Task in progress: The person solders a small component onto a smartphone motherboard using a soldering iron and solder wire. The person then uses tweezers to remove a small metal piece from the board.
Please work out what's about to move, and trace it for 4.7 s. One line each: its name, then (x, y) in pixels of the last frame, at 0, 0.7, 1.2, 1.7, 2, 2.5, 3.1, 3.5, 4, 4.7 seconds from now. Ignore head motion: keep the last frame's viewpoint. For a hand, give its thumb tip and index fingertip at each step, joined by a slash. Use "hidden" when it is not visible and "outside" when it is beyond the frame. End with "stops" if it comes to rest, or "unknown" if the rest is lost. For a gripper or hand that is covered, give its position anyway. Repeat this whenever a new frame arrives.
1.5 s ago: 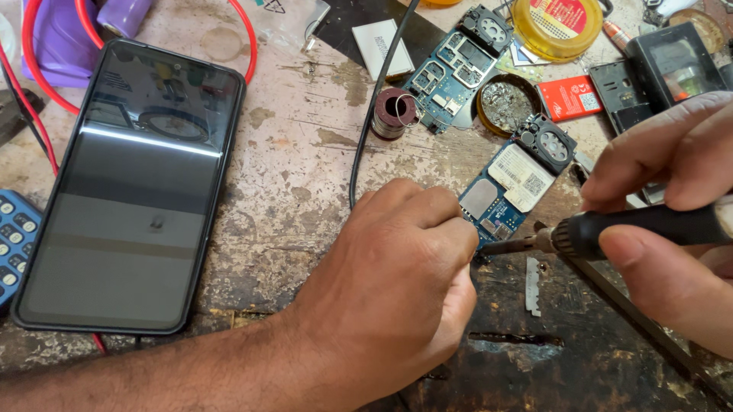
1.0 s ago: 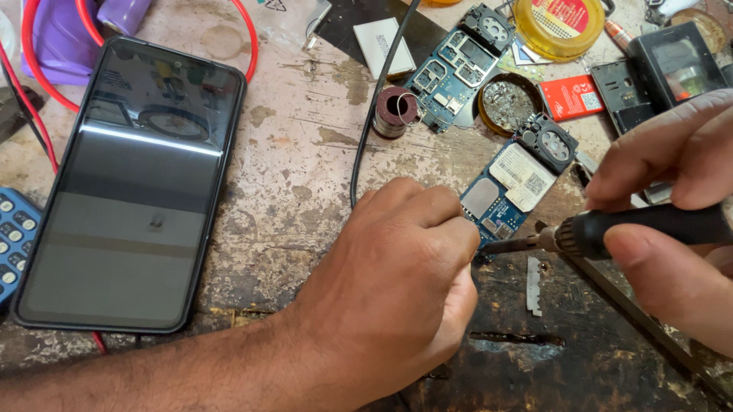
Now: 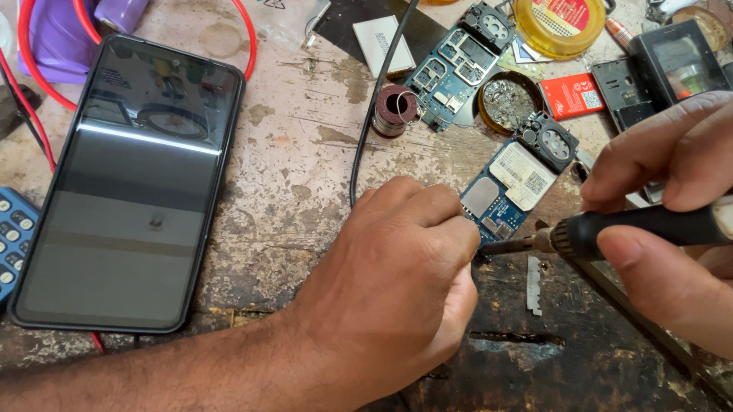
right hand: (615, 234)/(660, 177) (612, 230)/(658, 179) (627, 230)/(675, 176) (613, 231)/(659, 177) (611, 232)/(661, 176) (610, 232)/(656, 176) (612, 228)/(654, 175) (614, 230)/(659, 175) (615, 233)/(671, 176) (612, 237)/(660, 175)

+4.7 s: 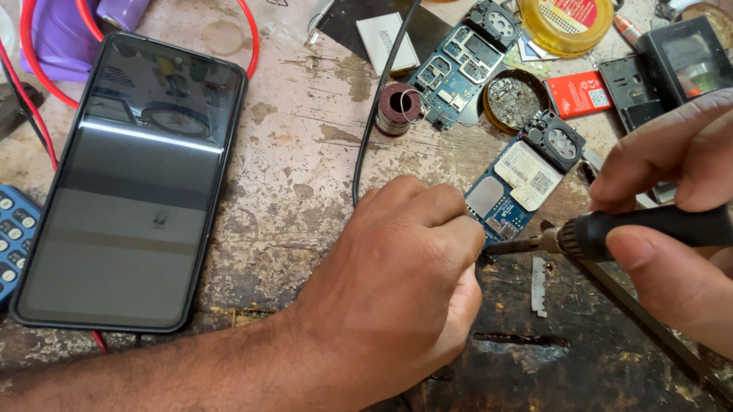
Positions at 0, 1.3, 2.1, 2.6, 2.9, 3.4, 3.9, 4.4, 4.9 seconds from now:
right hand: (616, 236)/(665, 173) (615, 231)/(675, 176) (611, 234)/(654, 189) (628, 229)/(694, 173) (619, 232)/(687, 173) (618, 229)/(682, 175) (617, 230)/(676, 175) (615, 232)/(672, 178) (620, 231)/(679, 180)

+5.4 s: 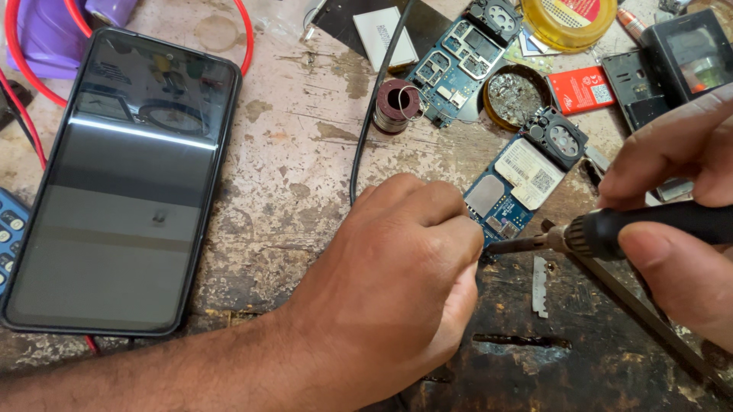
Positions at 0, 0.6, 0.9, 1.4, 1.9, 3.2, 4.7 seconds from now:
right hand: (625, 228)/(691, 177) (619, 230)/(675, 173) (622, 227)/(680, 172) (616, 232)/(676, 174) (616, 235)/(677, 178) (626, 226)/(662, 177) (628, 220)/(686, 171)

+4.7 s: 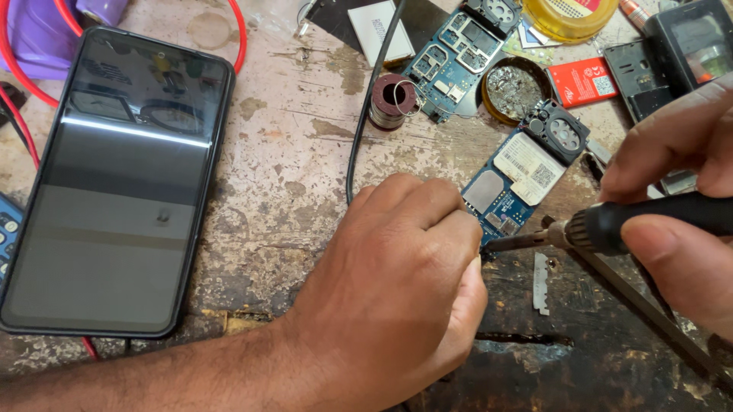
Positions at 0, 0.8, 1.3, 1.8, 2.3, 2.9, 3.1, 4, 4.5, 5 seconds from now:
right hand: (630, 218)/(691, 168) (622, 221)/(683, 167) (624, 222)/(682, 169) (631, 220)/(692, 168) (620, 224)/(683, 167) (623, 224)/(682, 174) (624, 226)/(689, 171) (619, 225)/(684, 172) stops

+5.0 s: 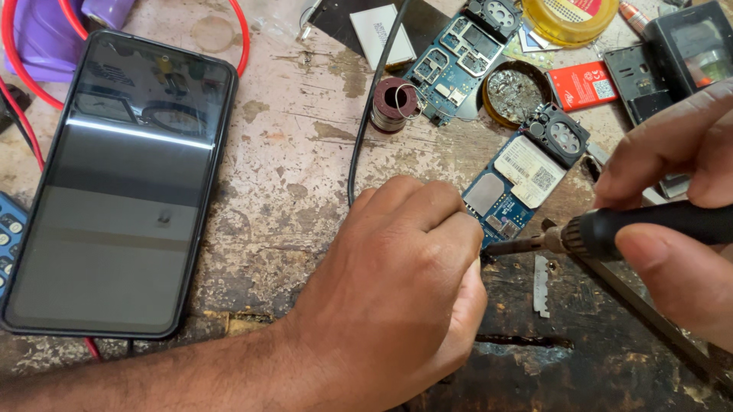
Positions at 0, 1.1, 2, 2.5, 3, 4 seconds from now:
soldering iron with black grip: (608, 233) (613, 232) (655, 227) (695, 204) outside outside
left hand: (469, 275)/(460, 264) (472, 275)/(462, 265) (476, 277)/(468, 270) (468, 285)/(461, 275) (453, 297)/(455, 284) (457, 310)/(459, 298)
right hand: (617, 226)/(678, 173) (624, 224)/(685, 171) (662, 226)/(665, 169) (681, 185)/(691, 147) outside outside

